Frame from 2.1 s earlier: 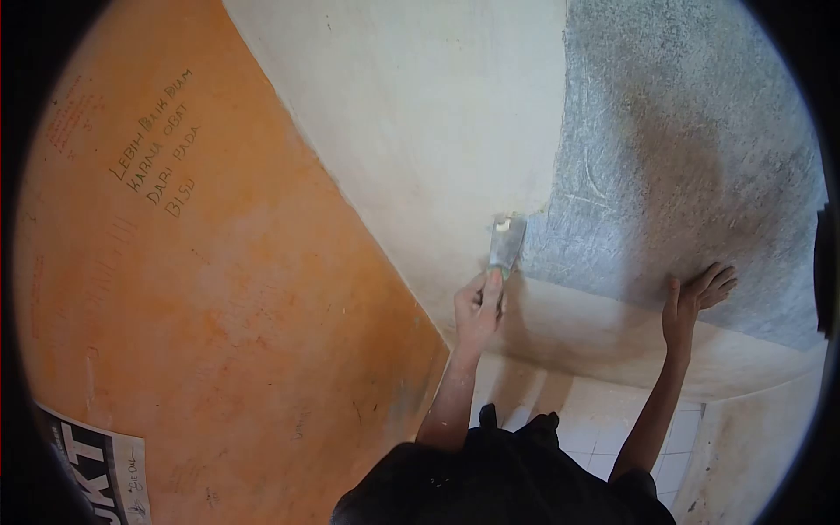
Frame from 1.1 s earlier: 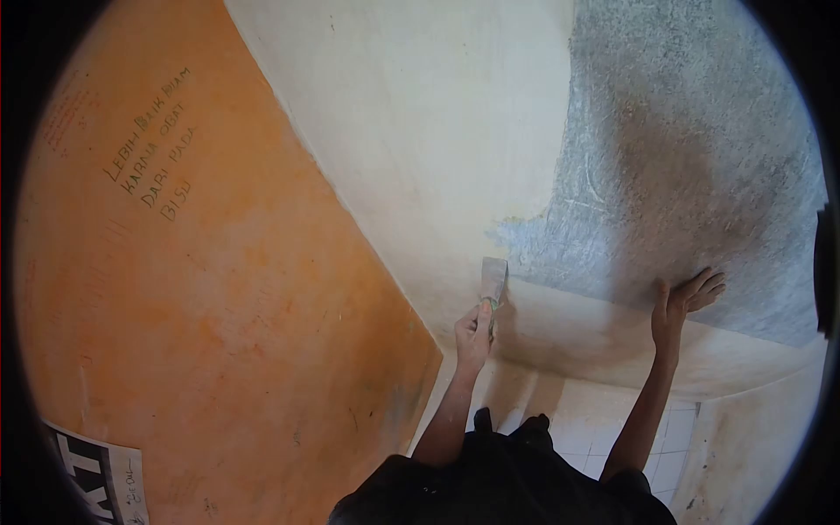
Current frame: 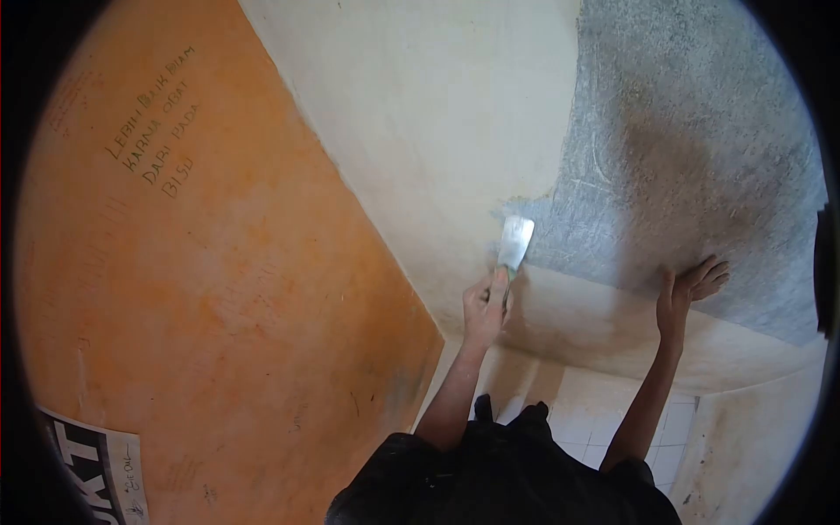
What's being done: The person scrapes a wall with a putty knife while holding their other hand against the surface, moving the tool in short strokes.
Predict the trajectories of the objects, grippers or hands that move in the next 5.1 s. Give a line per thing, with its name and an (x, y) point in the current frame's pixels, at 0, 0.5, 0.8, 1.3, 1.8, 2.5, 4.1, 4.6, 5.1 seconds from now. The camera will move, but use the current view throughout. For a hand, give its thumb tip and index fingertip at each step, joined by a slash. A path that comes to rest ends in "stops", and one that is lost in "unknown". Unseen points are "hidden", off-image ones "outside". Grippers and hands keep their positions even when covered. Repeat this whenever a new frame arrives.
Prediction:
putty knife with green handle: (511, 256) (502, 262) (500, 273) (497, 288) (502, 271) (507, 270) (513, 262) (528, 232) (508, 277)
left hand: (500, 276)/(515, 286) (493, 283)/(505, 299) (491, 289)/(503, 304) (490, 299)/(505, 305) (492, 286)/(509, 294) (498, 285)/(514, 298) (498, 278)/(516, 287) (516, 250)/(528, 273) (498, 291)/(515, 293)

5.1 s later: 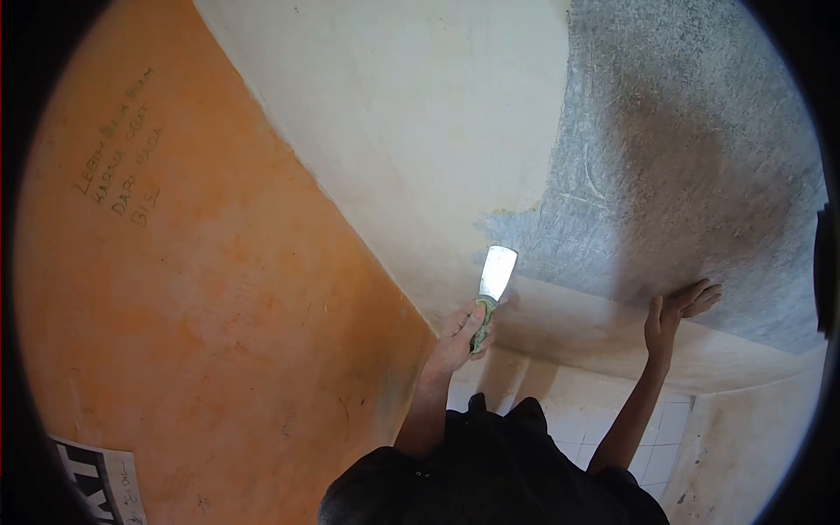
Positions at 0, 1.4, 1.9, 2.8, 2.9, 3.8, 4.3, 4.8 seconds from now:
putty knife with green handle: (491, 291) (489, 291) (490, 282) (486, 284) (476, 306) (480, 291) (482, 301) (483, 289)
left hand: (480, 306)/(499, 307) (471, 303)/(502, 307) (471, 295)/(506, 302) (466, 299)/(499, 302) (459, 315)/(489, 319) (462, 300)/(493, 308) (465, 309)/(495, 315) (465, 300)/(498, 310)

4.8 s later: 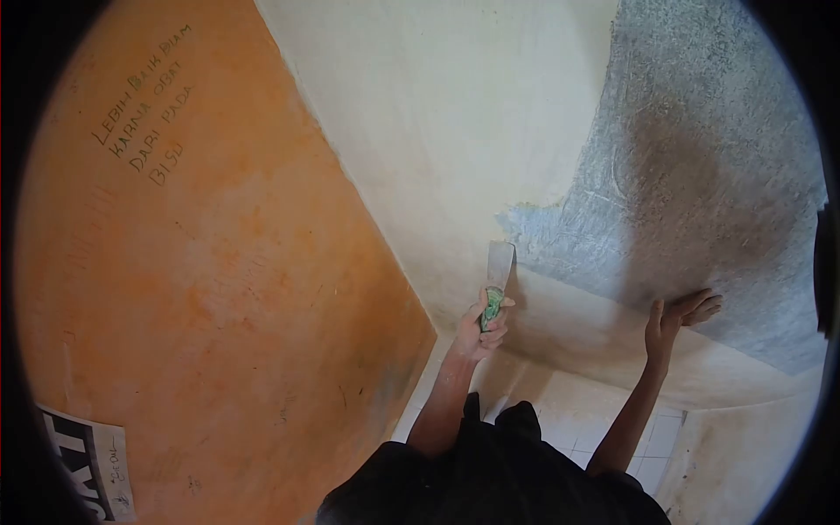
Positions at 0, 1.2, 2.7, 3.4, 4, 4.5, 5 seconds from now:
putty knife with green handle: (496, 282) (488, 290) (491, 281) (489, 277) (499, 264) (493, 278) (498, 266)
left hand: (477, 291)/(509, 303) (471, 297)/(500, 312) (472, 287)/(502, 303) (467, 283)/(498, 301) (476, 270)/(508, 289) (475, 283)/(500, 304) (476, 272)/(495, 299)

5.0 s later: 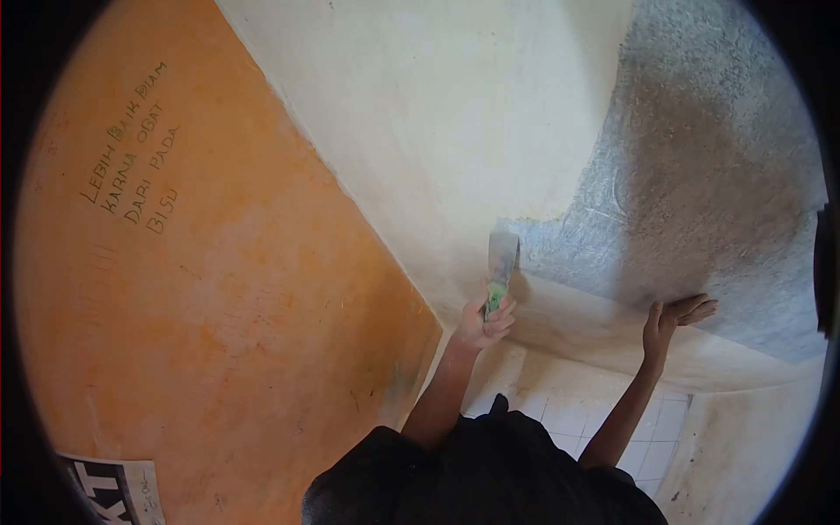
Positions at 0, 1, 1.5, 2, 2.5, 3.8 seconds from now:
putty knife with green handle: (500, 274) (501, 291) stops

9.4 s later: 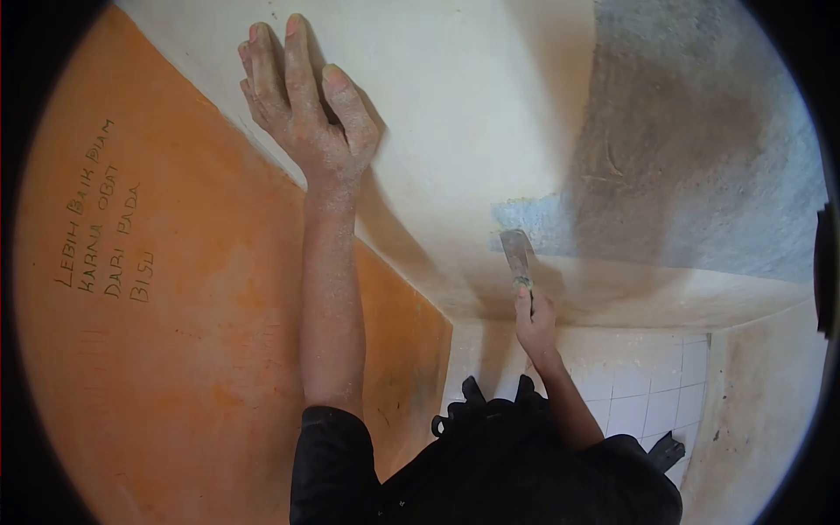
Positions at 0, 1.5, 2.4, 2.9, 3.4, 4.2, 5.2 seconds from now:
putty knife with green handle: (521, 268) (517, 259) (517, 242) (507, 249) (502, 255) (504, 264) (525, 235)
left hand: (338, 68)/(298, 24) (323, 114)/(301, 68) (321, 133)/(303, 87) (318, 136)/(302, 91) (311, 138)/(296, 93) (322, 134)/(306, 90) (317, 142)/(306, 100)
right hand: (520, 291)/(518, 293) (510, 275)/(512, 288) (508, 264)/(498, 283) (499, 270)/(491, 289) (497, 274)/(487, 293) (501, 281)/(489, 300) (515, 261)/(503, 283)

